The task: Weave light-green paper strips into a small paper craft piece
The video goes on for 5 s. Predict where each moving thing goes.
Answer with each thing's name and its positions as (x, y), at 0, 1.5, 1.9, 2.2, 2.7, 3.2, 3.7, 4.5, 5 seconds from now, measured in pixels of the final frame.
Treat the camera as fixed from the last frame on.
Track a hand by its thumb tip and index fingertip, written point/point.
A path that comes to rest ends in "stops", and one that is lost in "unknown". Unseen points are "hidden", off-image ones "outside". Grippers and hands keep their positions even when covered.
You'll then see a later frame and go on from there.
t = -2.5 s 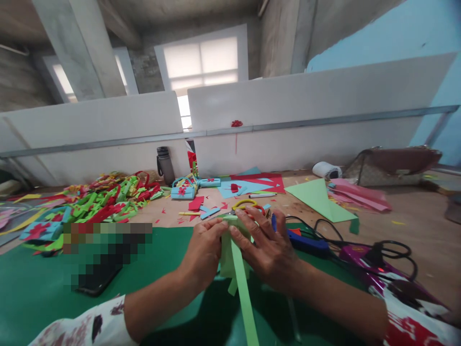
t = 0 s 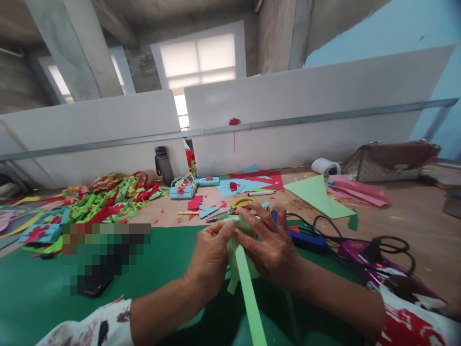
light-green paper craft piece with strip: (237, 246) (242, 244) (243, 244) (243, 244) (241, 245) (240, 241) (225, 207) stops
left hand: (240, 221)/(242, 223) (248, 232)/(249, 238) (246, 233)/(250, 237) (246, 232)/(248, 236) (248, 234)/(248, 239) (236, 217)/(235, 219) (213, 190)/(213, 190) stops
right hand: (245, 239)/(231, 232) (247, 227)/(246, 226) (248, 228)/(247, 216) (250, 229)/(244, 217) (248, 232)/(245, 219) (246, 220)/(248, 210) (235, 240)/(251, 258) (235, 240)/(238, 248) (234, 236)/(238, 249)

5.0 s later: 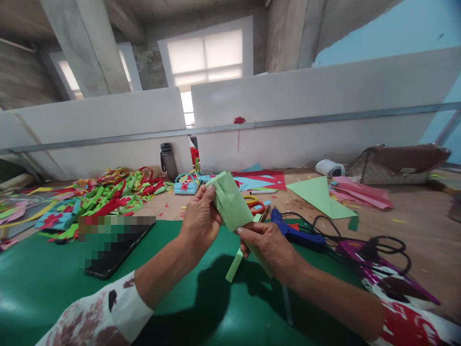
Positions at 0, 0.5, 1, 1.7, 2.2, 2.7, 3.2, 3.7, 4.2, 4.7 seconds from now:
light-green paper craft piece with strip: (230, 202) (229, 203) (223, 200) (247, 201) (235, 215) (235, 220) (234, 215) (234, 197) (238, 200) (236, 204)
left hand: (216, 184)/(218, 183) (229, 201)/(230, 203) (230, 202)/(228, 207) (252, 213)/(246, 228) (237, 225)/(225, 238) (240, 231)/(236, 244) (235, 230)/(224, 238) (226, 219)/(229, 219) (229, 217)/(223, 203) (229, 223)/(221, 223)
right hand: (235, 229)/(239, 242) (239, 230)/(243, 243) (247, 212)/(252, 226) (261, 195)/(263, 194) (247, 213)/(249, 210) (247, 215)/(246, 217) (245, 210)/(249, 221) (255, 193)/(254, 205) (257, 186)/(257, 200) (252, 190)/(253, 199)

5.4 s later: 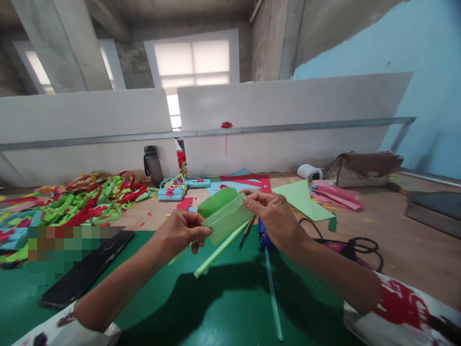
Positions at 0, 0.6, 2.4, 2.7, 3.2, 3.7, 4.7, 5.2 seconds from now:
light-green paper craft piece with strip: (225, 213) (225, 213) (222, 212) (217, 209) (213, 202) (191, 187) (184, 188) (186, 187)
scissors with yellow and red handles: hidden hidden hidden (232, 206) (232, 206) (232, 206) (219, 213) (218, 210)
left hand: (216, 233)/(204, 238) (215, 234)/(205, 238) (218, 235)/(206, 238) (221, 231)/(206, 235) (213, 222)/(206, 223) (192, 210)/(190, 205) (187, 205)/(186, 201) unknown
right hand: (241, 197)/(245, 209) (241, 198)/(244, 210) (243, 189)/(242, 190) (231, 220)/(226, 220) (227, 215)/(233, 232) (260, 210)/(258, 213) (224, 217)/(222, 210) (236, 211)/(229, 203)

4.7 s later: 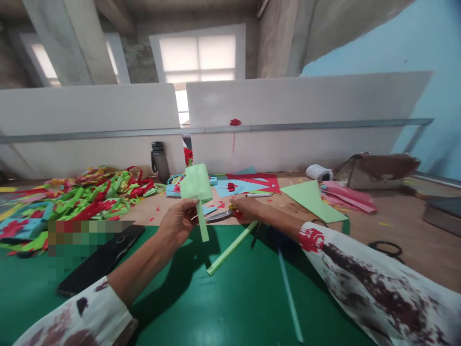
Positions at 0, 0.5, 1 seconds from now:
scissors with yellow and red handles: (230, 211) (234, 209) (256, 234)
right hand: (232, 216)/(230, 208) (247, 209)/(239, 201) (275, 253)/(261, 230)

